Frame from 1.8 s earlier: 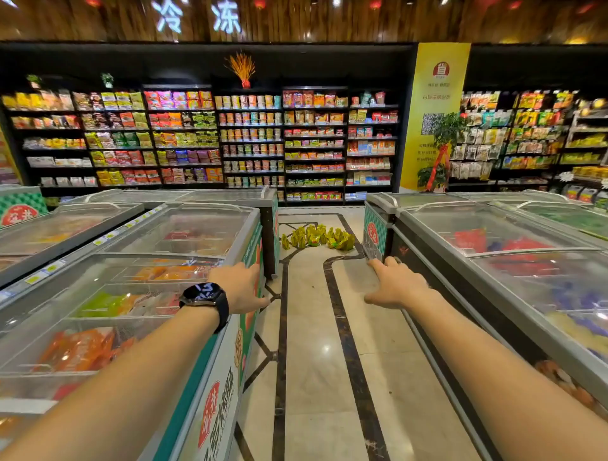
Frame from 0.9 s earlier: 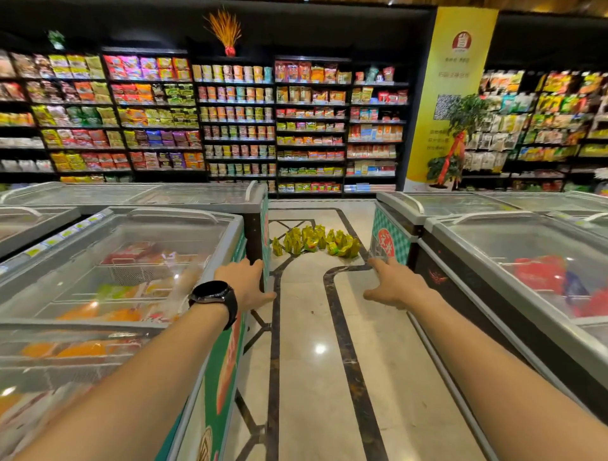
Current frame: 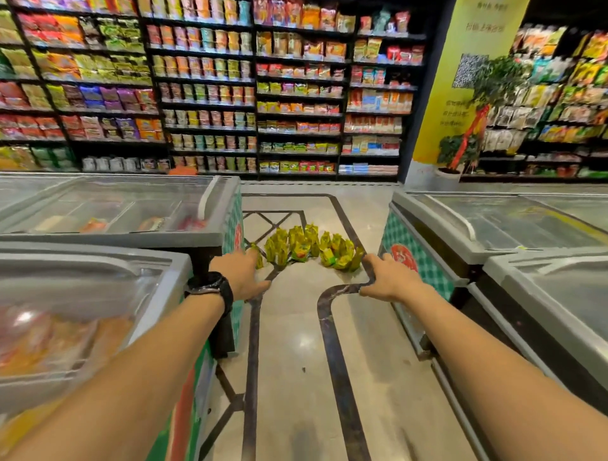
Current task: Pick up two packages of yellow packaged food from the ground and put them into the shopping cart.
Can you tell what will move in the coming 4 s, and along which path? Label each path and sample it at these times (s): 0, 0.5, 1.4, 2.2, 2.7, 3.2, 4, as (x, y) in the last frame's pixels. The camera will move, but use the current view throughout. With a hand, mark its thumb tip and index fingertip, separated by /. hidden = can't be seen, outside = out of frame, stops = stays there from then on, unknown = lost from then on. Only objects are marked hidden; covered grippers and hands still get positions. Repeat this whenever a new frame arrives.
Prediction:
yellow soybean paste pouch: (282, 255) (282, 255) (282, 255) (281, 252) (288, 245) (300, 216) (304, 166)
yellow soybean paste pouch: (300, 250) (300, 250) (300, 250) (301, 249) (304, 245) (316, 212) (319, 163)
left hand: (274, 279)/(256, 255) (295, 212)/(283, 205) (292, 201)/(283, 200) (288, 252)/(279, 253) (290, 242)/(289, 244) (303, 210)/(300, 216) (303, 158)/(307, 168)
right hand: (354, 293)/(364, 260) (338, 215)/(343, 202) (315, 200)/(318, 197) (301, 253)/(304, 251) (306, 246)/(306, 248) (317, 209)/(316, 219) (316, 161)/(322, 171)

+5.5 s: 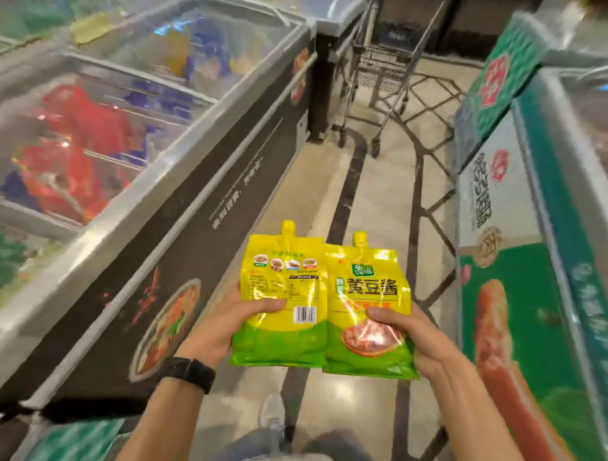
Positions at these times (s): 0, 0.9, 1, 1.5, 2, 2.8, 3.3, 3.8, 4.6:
yellow soybean paste pouch: (282, 300) (393, 89) (398, 75) (437, 30) (448, 6) outside (378, 32) (376, 35) (373, 42)
yellow soybean paste pouch: (369, 310) (435, 104) (435, 92) (466, 45) (472, 11) outside (384, 32) (375, 40) (377, 44)
left hand: (289, 310)/(286, 281) (395, 91)/(387, 96) (400, 77)/(393, 83) (442, 25)/(431, 44) (452, 6)/(436, 24) (409, 8)/(396, 14) (380, 43)/(370, 43) (375, 44)/(371, 39) (371, 50)/(367, 51)
right hand: (365, 321)/(360, 294) (433, 102)/(429, 107) (434, 85)/(430, 98) (469, 34)/(464, 52) (476, 6)/(468, 18) outside/(416, 5) (383, 41)/(383, 34) (375, 48)/(376, 43) (376, 51)/(376, 48)

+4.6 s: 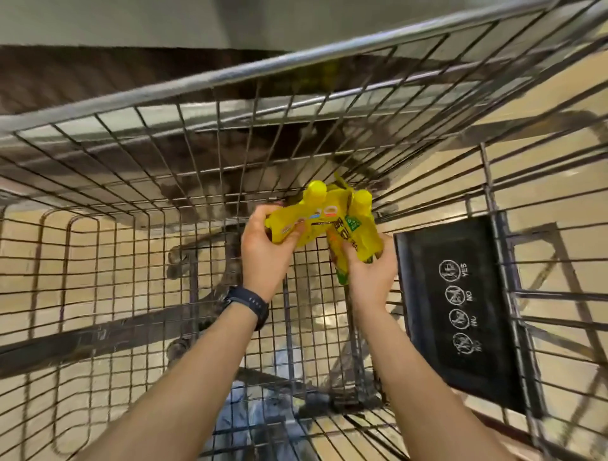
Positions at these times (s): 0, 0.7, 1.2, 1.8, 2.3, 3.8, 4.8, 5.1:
yellow soybean paste pouch: (306, 217) (272, 416) hidden hidden hidden hidden hidden hidden
yellow soybean paste pouch: (355, 233) outside hidden hidden hidden hidden hidden hidden
left hand: (304, 226)/(287, 212) outside unknown
right hand: (343, 241)/(364, 232) (155, 329)/(220, 38) unknown

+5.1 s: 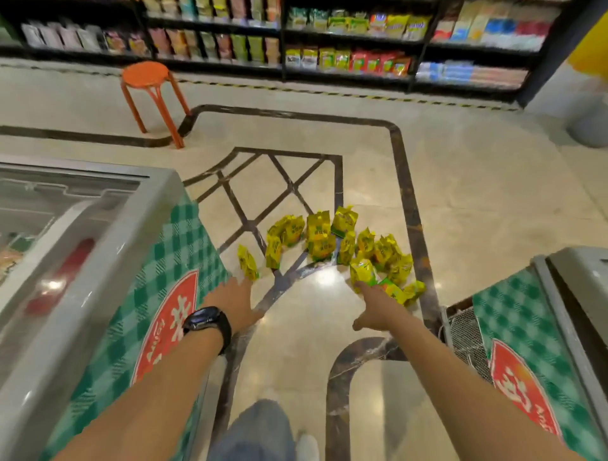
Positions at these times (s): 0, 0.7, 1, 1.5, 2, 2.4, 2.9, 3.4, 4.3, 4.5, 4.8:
yellow soybean paste pouch: (274, 252) (274, 252) (274, 252) (287, 260) (285, 255) (297, 240) (303, 201) (335, 206) outside outside hidden
yellow soybean paste pouch: (322, 247) (322, 247) (322, 247) (316, 247) (319, 249) (328, 245) (349, 215) (386, 243) outside outside hidden
left hand: (269, 304)/(253, 280) (279, 246)/(265, 238) (278, 252)/(267, 250) (282, 258)/(282, 257) (290, 254)/(288, 248) (303, 232)/(301, 235) (308, 194)/(310, 199) (330, 189)/(345, 196) outside unknown
right hand: (352, 328)/(356, 280) (327, 238)/(331, 224) (331, 246)/(329, 237) (314, 244)/(319, 242) (317, 251)/(318, 243) (327, 243)/(326, 239) (344, 202)/(346, 208) (375, 221)/(387, 232) outside unknown

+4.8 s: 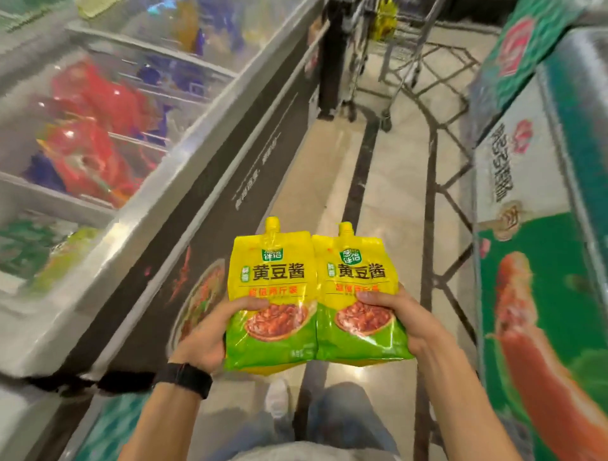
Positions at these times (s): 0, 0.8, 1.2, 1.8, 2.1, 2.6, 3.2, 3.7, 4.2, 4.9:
yellow soybean paste pouch: (272, 300) (426, 65) (443, 8) outside outside outside outside outside outside outside
yellow soybean paste pouch: (359, 298) (469, 86) (482, 20) outside outside outside outside outside (411, 4) outside
left hand: (276, 320)/(287, 295) (425, 72)/(412, 94) (443, 12)/(434, 37) outside/(474, 4) outside outside outside (402, 7)/(398, 1) (402, 14)/(395, 16) outside
right hand: (356, 309)/(348, 279) (472, 82)/(454, 97) (483, 15)/(473, 34) outside/(503, 8) outside outside outside (412, 1)/outside (413, 10)/(410, 8) outside

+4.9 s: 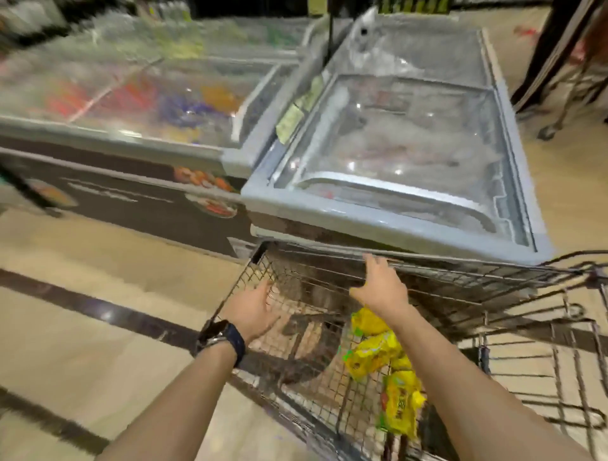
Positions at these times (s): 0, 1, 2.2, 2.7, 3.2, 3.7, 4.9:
left hand: (282, 306)/(269, 278) outside outside outside outside outside outside
right hand: (350, 288)/(362, 256) outside outside outside outside outside outside

